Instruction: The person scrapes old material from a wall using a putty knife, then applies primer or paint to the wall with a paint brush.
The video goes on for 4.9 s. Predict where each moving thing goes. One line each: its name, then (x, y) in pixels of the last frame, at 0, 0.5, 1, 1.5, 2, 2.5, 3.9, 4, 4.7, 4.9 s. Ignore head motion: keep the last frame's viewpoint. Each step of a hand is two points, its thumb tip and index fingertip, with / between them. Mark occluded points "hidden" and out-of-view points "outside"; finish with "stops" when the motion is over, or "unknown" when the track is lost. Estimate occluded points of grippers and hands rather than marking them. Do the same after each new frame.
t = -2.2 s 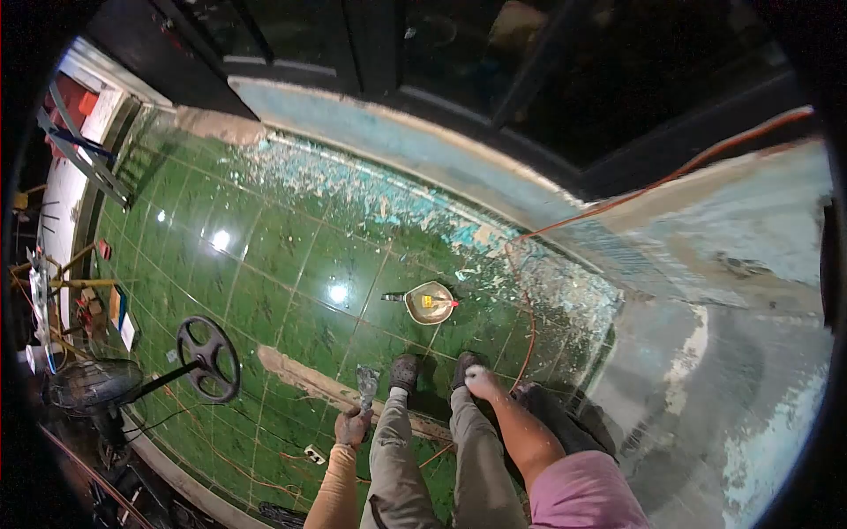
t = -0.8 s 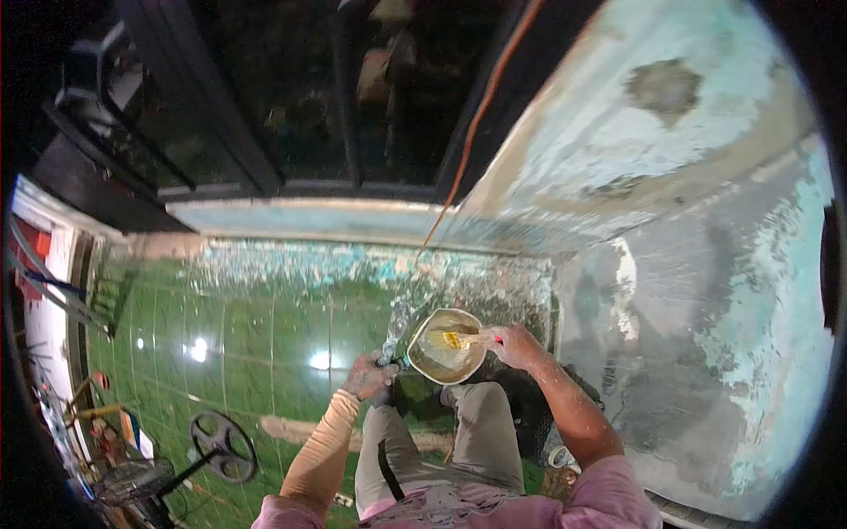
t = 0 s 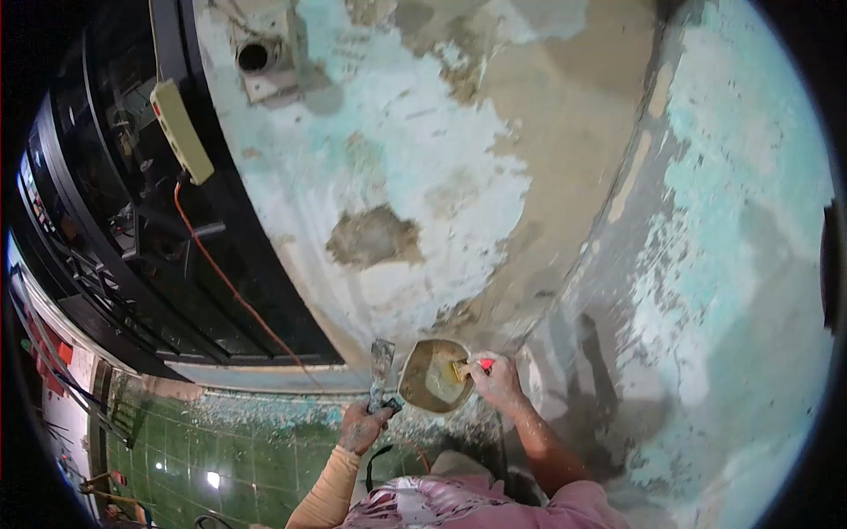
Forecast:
metal putty knife: (379, 378) (402, 315) (413, 294) (412, 306) (404, 318) (408, 322) (428, 321) (436, 319) (445, 310) (446, 311)
dented metal saucepan: (435, 376) (484, 305) (495, 285) (489, 297) (480, 309) (482, 317) (497, 321) (504, 319) (514, 304) (516, 306)
yellow paint brush with red-tipped handle: (467, 368) (566, 141) (538, 123) (590, 128) (616, 155) (566, 203) (616, 232) (587, 254) (572, 294) (623, 216)
left hand: (391, 409)/(389, 413) (419, 353)/(420, 354) (430, 332)/(428, 331) (425, 339)/(424, 339) (417, 351)/(416, 348) (421, 356)/(421, 354) (436, 355)/(436, 353) (441, 353)/(440, 351) (459, 345)/(458, 344) (461, 343)/(462, 343)
right hand: (478, 361)/(476, 361) (587, 152)/(581, 147) (562, 131)/(559, 127) (604, 142)/(595, 139) (628, 173)/(621, 172) (573, 215)/(568, 216) (618, 245)/(614, 246) (587, 263)/(585, 266) (574, 282)/(573, 286) (633, 222)/(628, 222)

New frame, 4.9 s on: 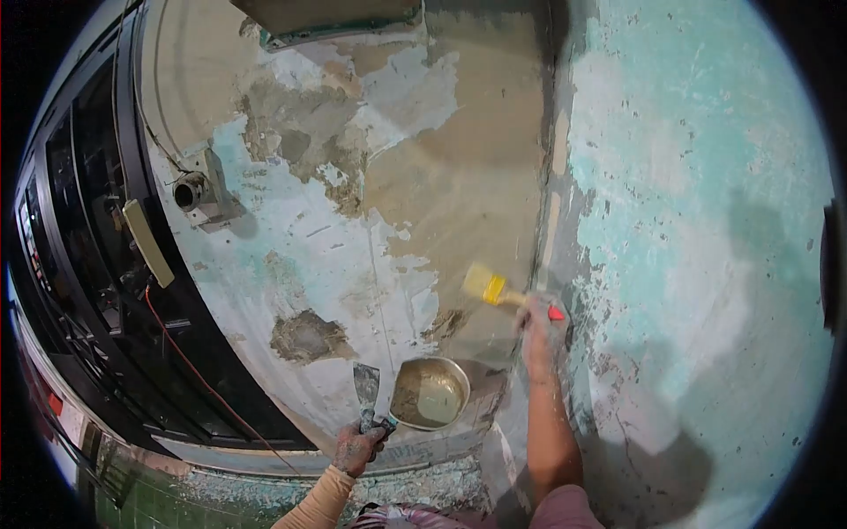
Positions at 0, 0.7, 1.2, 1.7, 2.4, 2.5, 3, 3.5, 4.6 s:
metal putty knife: (367, 401) (361, 407) (368, 411) (365, 413) (344, 420) (349, 419) (360, 425) (379, 424) (370, 426)
dented metal saucepan: (429, 393) (425, 399) (432, 402) (427, 410) (406, 412) (411, 416) (423, 422) (441, 422) (426, 422)
yellow paint brush with red-tipped handle: (511, 296) (515, 231) (485, 206) (384, 194) (455, 258) (480, 265) (505, 253) (513, 304) (499, 383)
left hand: (382, 428)/(385, 429) (375, 434)/(377, 433) (384, 438)/(385, 437) (379, 442)/(380, 443) (356, 448)/(358, 445) (359, 446)/(362, 448) (370, 455)/(371, 454) (387, 450)/(389, 451) (381, 452)/(382, 452)
right hand: (536, 296)/(532, 296) (534, 243)/(527, 245) (495, 219)/(491, 220) (404, 197)/(402, 202) (484, 264)/(481, 271) (498, 273)/(495, 281) (518, 272)/(515, 272) (524, 317)/(523, 316) (508, 389)/(503, 387)

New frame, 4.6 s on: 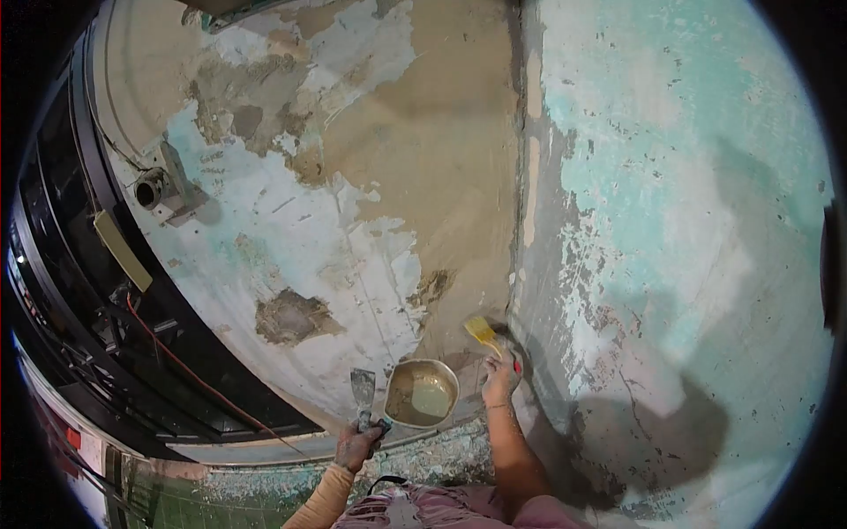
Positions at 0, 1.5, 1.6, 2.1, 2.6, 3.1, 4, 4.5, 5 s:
metal putty knife: (364, 402) (344, 428) (342, 425) (340, 425) (335, 432) (333, 427) (336, 427) (334, 428) (347, 413)
dented metal saucepan: (421, 393) (393, 408) (393, 407) (391, 407) (386, 413) (386, 411) (388, 413) (385, 412) (399, 402)
yellow paint brush with red-tipped handle: (494, 344) (434, 363) (441, 357) (437, 369) (518, 284) (483, 335) (509, 308) (514, 300) (476, 323)
left hand: (379, 429)/(380, 428) (361, 448)/(364, 448) (359, 446)/(361, 445) (356, 448)/(357, 446) (353, 453)/(354, 453) (349, 448)/(351, 446) (353, 450)/(355, 449) (351, 450)/(353, 450) (361, 438)/(363, 436)
right hand: (503, 349)/(498, 348) (444, 364)/(443, 366) (448, 355)/(449, 356) (445, 370)/(446, 371) (529, 295)/(528, 289) (497, 332)/(496, 328) (513, 315)/(518, 308) (512, 307)/(510, 307) (485, 324)/(479, 327)

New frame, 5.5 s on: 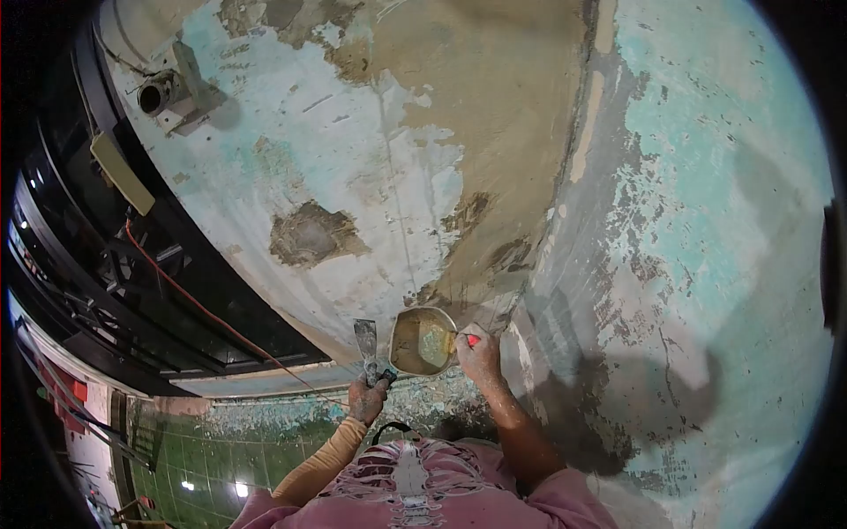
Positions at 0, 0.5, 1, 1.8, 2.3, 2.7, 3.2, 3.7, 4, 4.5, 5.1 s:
metal putty knife: (368, 353) (352, 383) (322, 399) (336, 365) (328, 364) (330, 370) (327, 377) (336, 378) (336, 380) (324, 397) (299, 422)
dented metal saucepan: (423, 341) (403, 368) (370, 385) (389, 356) (381, 351) (384, 361) (379, 365) (388, 364) (389, 367) (375, 379) (340, 393)
yellow paint brush with red-tipped handle: (458, 341) (512, 314) (455, 335) (494, 312) (518, 295) (513, 302) (513, 304) (529, 276) (542, 250) (530, 263) (484, 302)
left hand: (387, 380)/(384, 379) (371, 405)/(371, 405) (339, 423)/(339, 422) (352, 392)/(351, 391) (347, 391)/(347, 390) (347, 398)/(350, 396) (345, 404)/(346, 402) (355, 405)/(355, 402) (355, 408)/(355, 407) (344, 420)/(348, 420) (322, 440)/(323, 440)
right hand: (459, 337)/(462, 339) (531, 321)/(525, 318) (466, 340)/(466, 337) (507, 311)/(504, 306) (511, 303)/(514, 299) (505, 305)/(508, 303) (505, 315)/(507, 312) (516, 287)/(518, 285) (528, 271)/(527, 270) (522, 278)/(525, 270) (486, 313)/(484, 306)

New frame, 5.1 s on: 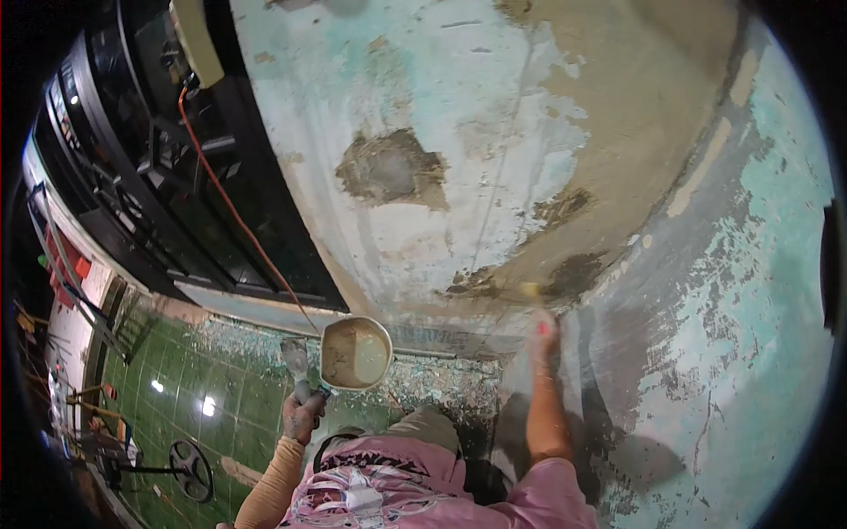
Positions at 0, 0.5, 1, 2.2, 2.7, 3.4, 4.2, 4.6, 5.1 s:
metal putty knife: (299, 370) (295, 381) (299, 370) (266, 386) (340, 372) (395, 324) (431, 297) (428, 293) (435, 299)
dented metal saucepan: (356, 353) (344, 362) (348, 355) (317, 371) (403, 363) (473, 335) (505, 314) (506, 304) (513, 304)
yellow paint brush with red-tipped handle: (537, 307) (441, 326) (453, 329) (582, 297) (617, 252) (730, 129) (599, 215) (571, 273) (579, 315)
left hand: (318, 397)/(319, 398) (314, 404)/(314, 404) (316, 394)/(317, 393) (284, 411)/(285, 410) (356, 402)/(358, 401) (404, 365)/(406, 364) (435, 341)/(434, 342) (437, 338)/(436, 337) (447, 345)/(439, 345)
right hand: (536, 318)/(535, 311) (441, 339)/(441, 334) (446, 339)/(447, 332) (575, 305)/(577, 301) (612, 266)/(611, 265) (718, 148)/(720, 141) (602, 244)/(601, 237) (574, 286)/(574, 285) (587, 307)/(586, 318)

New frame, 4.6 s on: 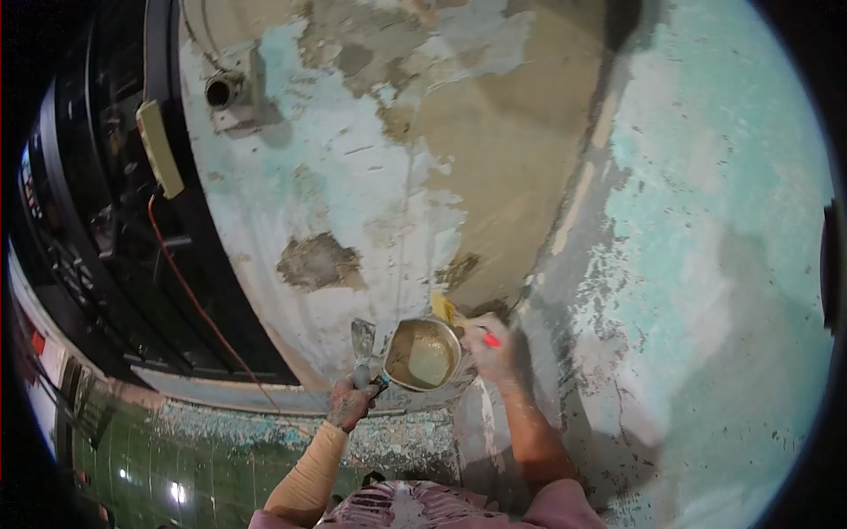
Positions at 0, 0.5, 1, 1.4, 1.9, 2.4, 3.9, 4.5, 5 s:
metal putty knife: (361, 354) (368, 358) (366, 357) (361, 366) (346, 376) (351, 377) (355, 349) (349, 354) (339, 372)
dented metal saucepan: (422, 353) (428, 352) (434, 347) (428, 357) (411, 367) (417, 368) (423, 330) (418, 331) (406, 349)
yellow paint brush with red-tipped handle: (463, 321) (476, 350) (606, 156) (567, 146) (603, 104) (528, 84) (455, 325) (576, 166) (577, 94)
left hand: (375, 387)/(374, 387) (383, 391)/(378, 393) (386, 391)/(386, 389) (379, 398)/(379, 397) (371, 399)/(372, 404) (373, 401)/(377, 407) (380, 382)/(379, 381) (377, 384)/(376, 383) (367, 400)/(367, 399)
right hand: (467, 330)/(467, 329) (481, 343)/(482, 351) (624, 166)/(621, 169) (576, 157)/(579, 160) (609, 115)/(609, 116) (560, 96)/(553, 98) (455, 314)/(467, 316) (597, 172)/(594, 177) (588, 104)/(586, 104)

